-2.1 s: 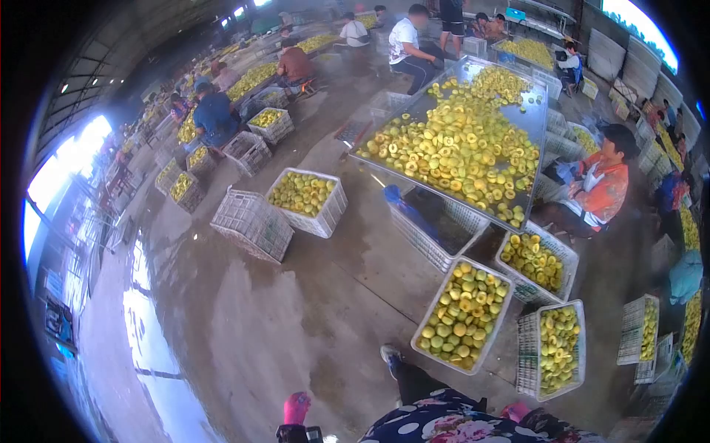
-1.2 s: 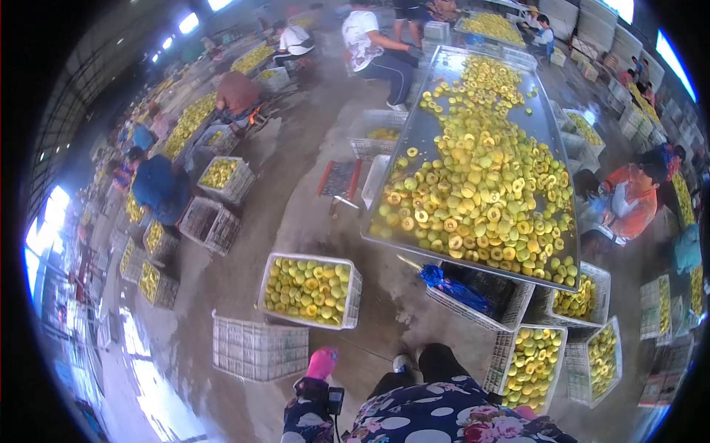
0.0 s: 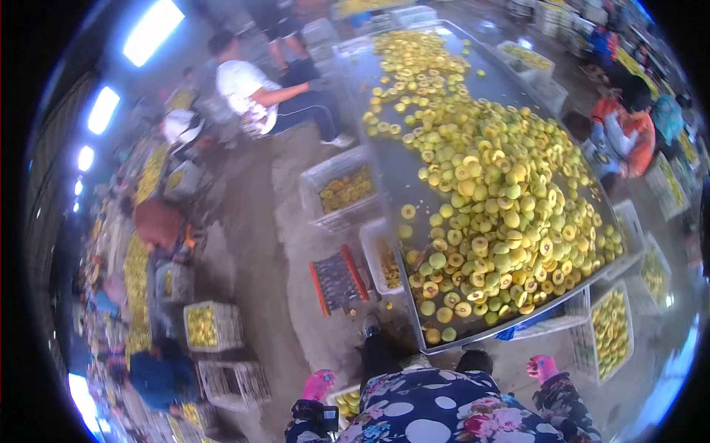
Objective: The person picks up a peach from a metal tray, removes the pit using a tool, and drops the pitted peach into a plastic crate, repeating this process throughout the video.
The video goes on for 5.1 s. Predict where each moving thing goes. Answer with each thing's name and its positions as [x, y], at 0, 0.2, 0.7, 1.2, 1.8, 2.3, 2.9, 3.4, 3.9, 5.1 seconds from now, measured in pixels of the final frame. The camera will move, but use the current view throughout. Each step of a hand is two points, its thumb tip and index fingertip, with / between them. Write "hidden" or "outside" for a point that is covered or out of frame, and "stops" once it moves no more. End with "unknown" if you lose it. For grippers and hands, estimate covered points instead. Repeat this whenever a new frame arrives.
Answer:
left hand: [330, 381]/[331, 373] [301, 323]/[304, 318] [334, 251]/[338, 244] [392, 232]/[394, 228] [440, 248]/[442, 245] [441, 257]/[444, 253] [422, 231]/[427, 229] [406, 226]/[411, 224] [401, 226]/[405, 224] [405, 222]/[410, 214]
right hand: [532, 361]/[528, 362] [475, 375]/[475, 375] [447, 354]/[449, 356] [474, 332]/[476, 341] [469, 336]/[471, 341] [473, 336]/[477, 341] [456, 341]/[461, 348] [459, 344]/[465, 350] [459, 347]/[468, 352] [412, 252]/[421, 255]

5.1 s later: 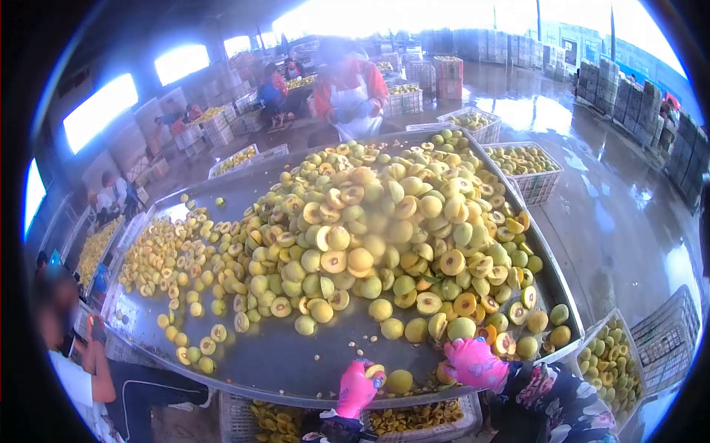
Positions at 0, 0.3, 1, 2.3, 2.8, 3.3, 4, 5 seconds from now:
wooden-handled pitting tool: hidden hidden [460, 346] [442, 416] [441, 413] [438, 416] [442, 425] [450, 434]
yellow peach half: [375, 373] [370, 372] [382, 408] [421, 408] [426, 404] [431, 411] [427, 419] [262, 440]
left hand: [383, 374]/[369, 363] [372, 369]/[373, 363] [364, 405]/[382, 392] [409, 397]/[426, 385] [415, 393]/[429, 383] [431, 397]/[436, 395] [437, 404]/[438, 401] [275, 437]/[264, 427]
right hand: [448, 367]/[454, 352] [454, 363]/[453, 351] [458, 357]/[455, 346] [441, 431]/[445, 411] [439, 429]/[444, 404] [438, 432]/[442, 420] outside outside

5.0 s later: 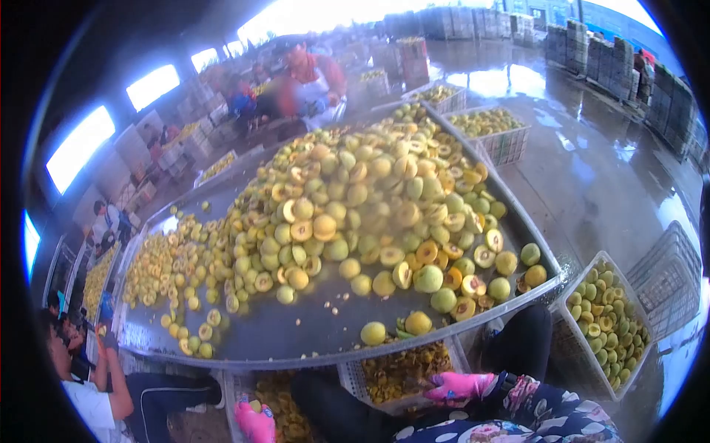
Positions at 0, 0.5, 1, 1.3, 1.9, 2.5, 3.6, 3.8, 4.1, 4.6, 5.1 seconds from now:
wooden-handled pitting tool: [427, 383] [434, 376] [423, 353] [423, 347] [428, 334] [422, 355] [414, 370] [414, 372] [414, 371] [403, 382] [412, 383]
yellow peach half: [349, 268] [349, 266] [350, 303] [373, 333] [411, 352] [397, 356] [408, 362] [407, 363] [405, 359] [399, 366] [401, 368]
left hand: [264, 401]/[253, 392] [353, 268]/[338, 266] [333, 302]/[353, 287] [351, 325]/[376, 311] [407, 349]/[414, 330] [383, 346]/[393, 337] [391, 349]/[402, 343] [394, 347]/[404, 343] [400, 348]/[401, 344] [399, 355]/[403, 348] [392, 354]/[403, 348]
right hand: [425, 395]/[432, 397] [433, 387]/[439, 389] [423, 367]/[419, 367] [420, 365]/[414, 360] [420, 352]/[417, 344] [415, 371]/[418, 356] [412, 386]/[415, 377] [417, 387]/[419, 378] [415, 388]/[407, 374] [408, 398]/[413, 403] [418, 398]/[414, 405]

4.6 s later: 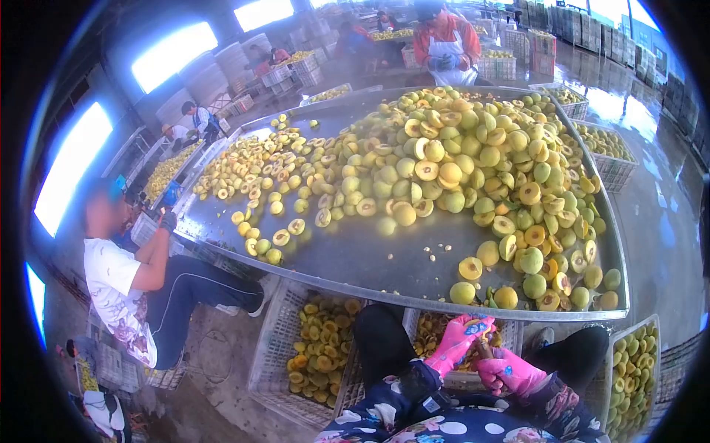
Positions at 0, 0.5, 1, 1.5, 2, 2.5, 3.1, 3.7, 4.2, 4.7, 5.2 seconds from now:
wooden-handled pitting tool: [484, 348] [493, 351] [485, 365] [515, 342] [498, 331] [502, 334] [494, 342] [489, 343] [503, 346] [503, 333] [498, 334]
yellow peach half: [470, 268] [470, 268] [470, 268] [475, 267] [482, 315] [491, 323] [487, 328] [421, 315] hidden hidden hidden
yellow-green peach half: [463, 293] [463, 293] [463, 293] [463, 293] [463, 293] [463, 293] [463, 293] [463, 293] [483, 292] [473, 309] [483, 321]
left hand: [487, 320]/[490, 315] [483, 317]/[493, 315] [394, 281]/[382, 268] [486, 267]/[484, 260] [475, 296]/[493, 294] [485, 305]/[498, 303] [479, 312]/[493, 310] [423, 304]/[425, 299] [491, 289]/[484, 271] [465, 286]/[488, 292] [477, 303]/[497, 299]
right hand: [482, 365]/[482, 372] [493, 368]/[484, 374] [487, 376]/[490, 376] [510, 353]/[507, 353] [493, 348]/[492, 347] [499, 342]/[487, 349] [494, 353]/[488, 366] [493, 358]/[487, 366] [498, 355]/[500, 362] [502, 347]/[495, 345] [495, 349]/[492, 350]

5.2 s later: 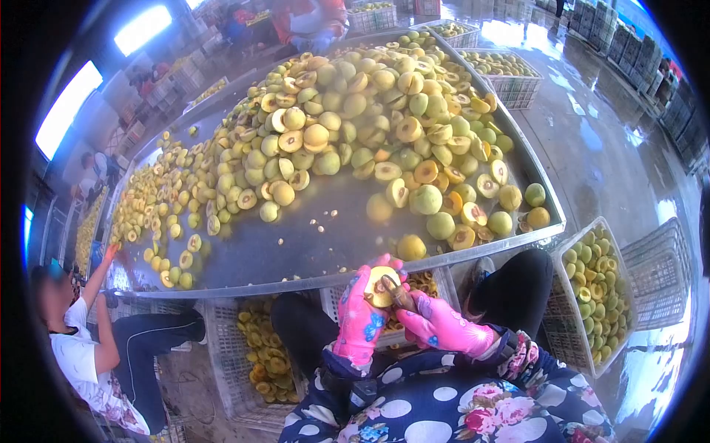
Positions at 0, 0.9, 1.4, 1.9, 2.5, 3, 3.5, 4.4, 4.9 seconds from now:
wooden-handled pitting tool: [401, 297] [391, 301] [384, 302] [385, 307] [399, 293] [409, 317] [438, 288] [406, 272] [406, 281]
yellow-green peach half: [382, 286] [383, 286] [377, 285] [380, 293] [365, 286] hidden hidden hidden hidden
yellow peach half: [379, 207] [379, 207] [379, 207] [379, 207] [379, 207] [379, 207] [375, 220] [390, 293] [387, 289]
left hand: [363, 270]/[387, 259] [377, 269]/[384, 266] [372, 270]/[378, 267] [372, 273]/[384, 272] [344, 271]/[357, 262] [314, 254]/[301, 241] [368, 204]/[380, 202] [383, 276]/[389, 263] [374, 276]/[379, 266]
right hand: [401, 316]/[402, 315] [396, 317]/[398, 308] [388, 320]/[393, 307] [390, 320]/[411, 335] [411, 307]/[399, 324] [411, 327]/[420, 326] [439, 301]/[434, 303] [398, 285]/[401, 267] [396, 301]/[398, 295]

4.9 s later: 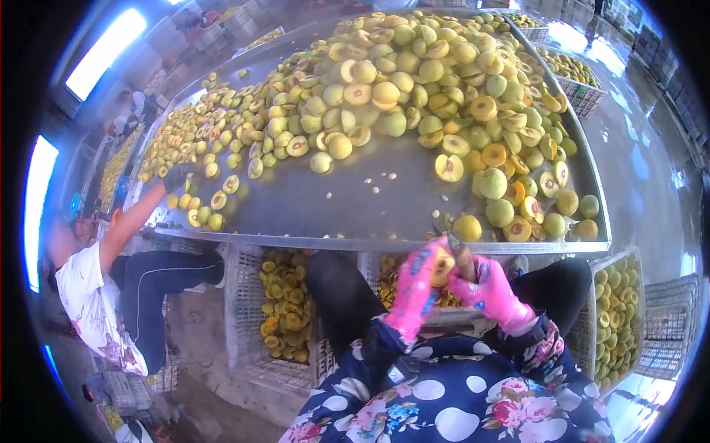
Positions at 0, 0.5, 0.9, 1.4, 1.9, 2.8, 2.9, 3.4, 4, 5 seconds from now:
wooden-handled pitting tool: [465, 262] [454, 284] [453, 284] [444, 285] [431, 288] [417, 288] [415, 289] [420, 288] [420, 284] [421, 290]
yellow peach half: [440, 267] [433, 270] [438, 271] [430, 278] [420, 277] [409, 278] [409, 278] [410, 279] stops
left hand: [433, 251]/[438, 242] [422, 247]/[440, 241] [429, 249]/[444, 242] [431, 256]/[437, 252] [423, 258]/[426, 256] [407, 259]/[406, 259] [404, 258]/[405, 258] [410, 263]/[408, 259] [408, 263]/[415, 261] [408, 266]/[413, 262]
right hand: [451, 282]/[453, 276] [454, 304]/[456, 295] [450, 304]/[454, 297] [448, 305]/[454, 298] [437, 307]/[443, 300] [417, 307]/[424, 306] [414, 307]/[422, 308] [419, 305]/[422, 301] [423, 301]/[431, 301] [420, 307]/[426, 311]

